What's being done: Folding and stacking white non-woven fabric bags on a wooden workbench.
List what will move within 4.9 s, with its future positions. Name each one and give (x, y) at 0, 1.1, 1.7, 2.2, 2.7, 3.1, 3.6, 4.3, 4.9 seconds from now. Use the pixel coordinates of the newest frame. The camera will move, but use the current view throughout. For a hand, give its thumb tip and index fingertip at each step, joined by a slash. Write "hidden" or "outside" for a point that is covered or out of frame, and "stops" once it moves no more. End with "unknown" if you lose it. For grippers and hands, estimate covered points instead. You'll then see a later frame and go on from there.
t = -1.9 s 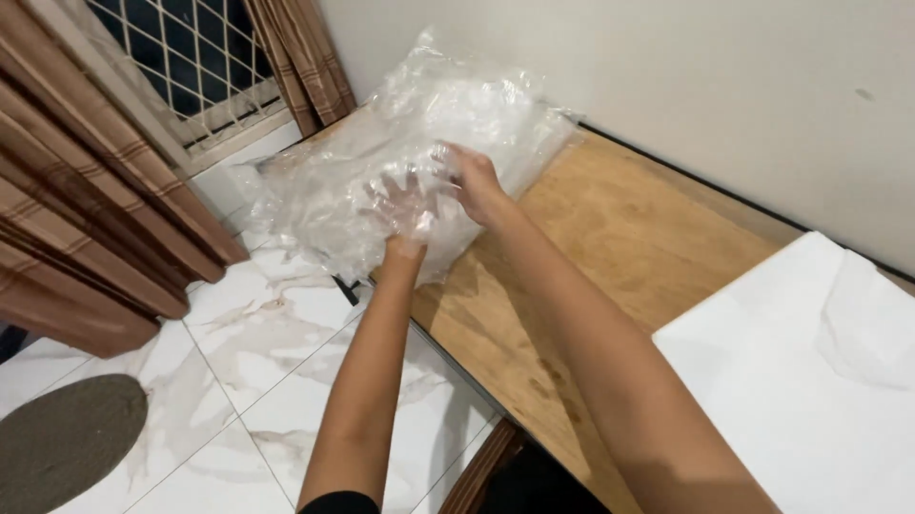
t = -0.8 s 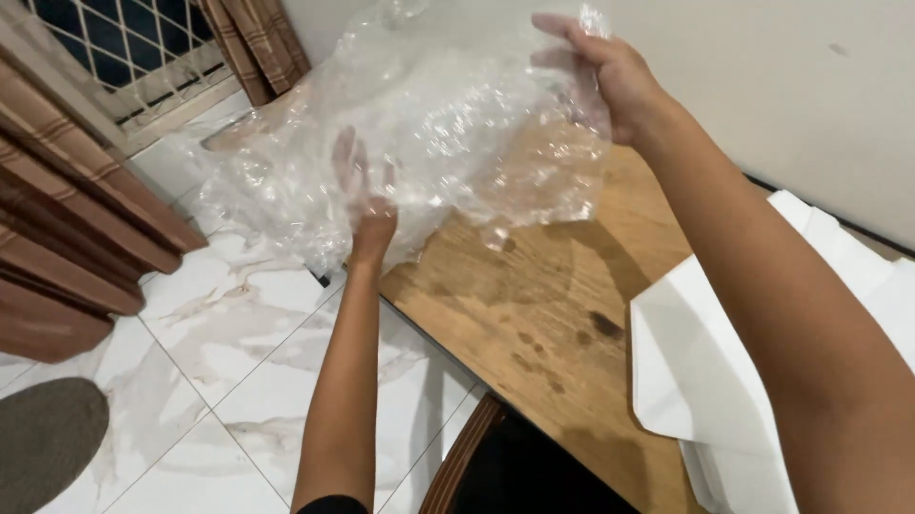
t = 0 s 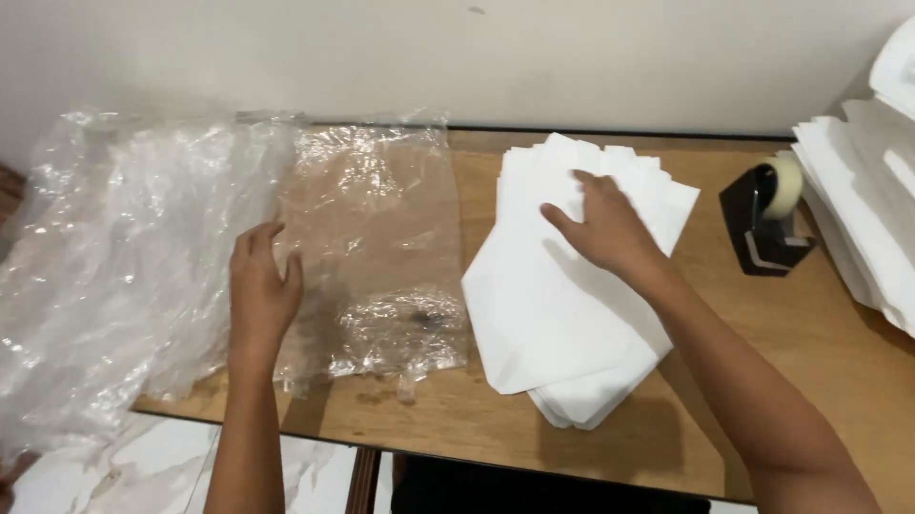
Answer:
clear plastic bag: (372, 250) (372, 250) (372, 250) (372, 250) (372, 250) (385, 248) (396, 241) (411, 245) (415, 242)
small stack of white fabric bags: (575, 278) (598, 276) (623, 252) (624, 258) (628, 262) (635, 261) stops
left hand: (300, 261)/(288, 229) (547, 275)/(510, 247) (573, 255)/(535, 220) (577, 254)/(536, 218) (550, 335)/(521, 254) (419, 364)/(402, 290) (427, 345)/(423, 344) (440, 264)/(429, 258) (485, 304)/(479, 296)
right hand: (545, 209)/(579, 180) (627, 262)/(646, 270) (662, 244)/(681, 228) (663, 249)/(684, 239) (670, 256)/(719, 232) (469, 385)/(436, 342) (469, 352)/(467, 340) (409, 305)/(414, 272) (347, 234)/(358, 165)

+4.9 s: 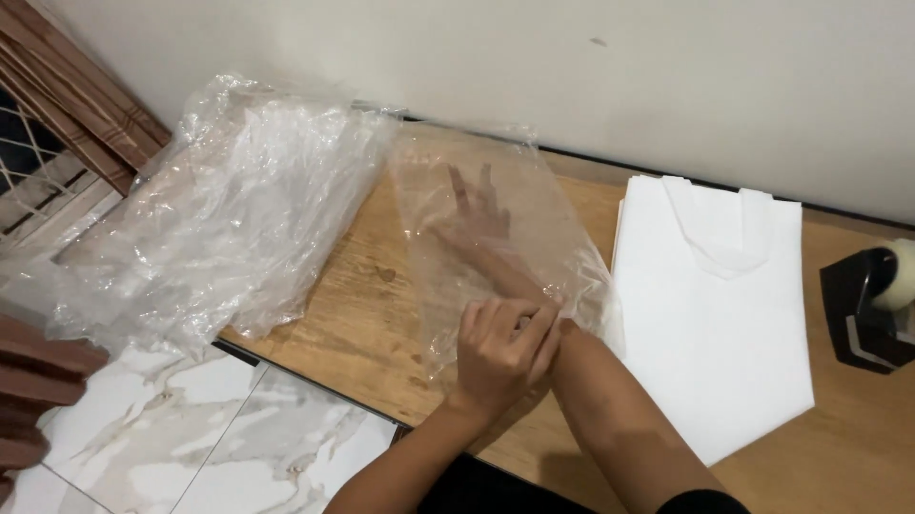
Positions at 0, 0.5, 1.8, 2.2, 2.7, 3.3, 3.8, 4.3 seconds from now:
clear plastic bag: (493, 246) (491, 240) (488, 251) (486, 244) (490, 246) (484, 247) (481, 261) (472, 247)
left hand: (559, 315)/(555, 307) (533, 306)/(517, 331) (489, 244)/(463, 228) (473, 225)/(439, 203) (477, 228)/(444, 208) (474, 251)/(424, 231) (478, 296)/(455, 271) (484, 301)/(468, 276)
right hand: (428, 225)/(453, 165) (450, 209)/(441, 195) (492, 211)/(509, 183) (490, 214)/(516, 187) (486, 231)/(521, 210) (498, 251)/(535, 225) (495, 291)/(513, 267) (494, 289)/(499, 275)

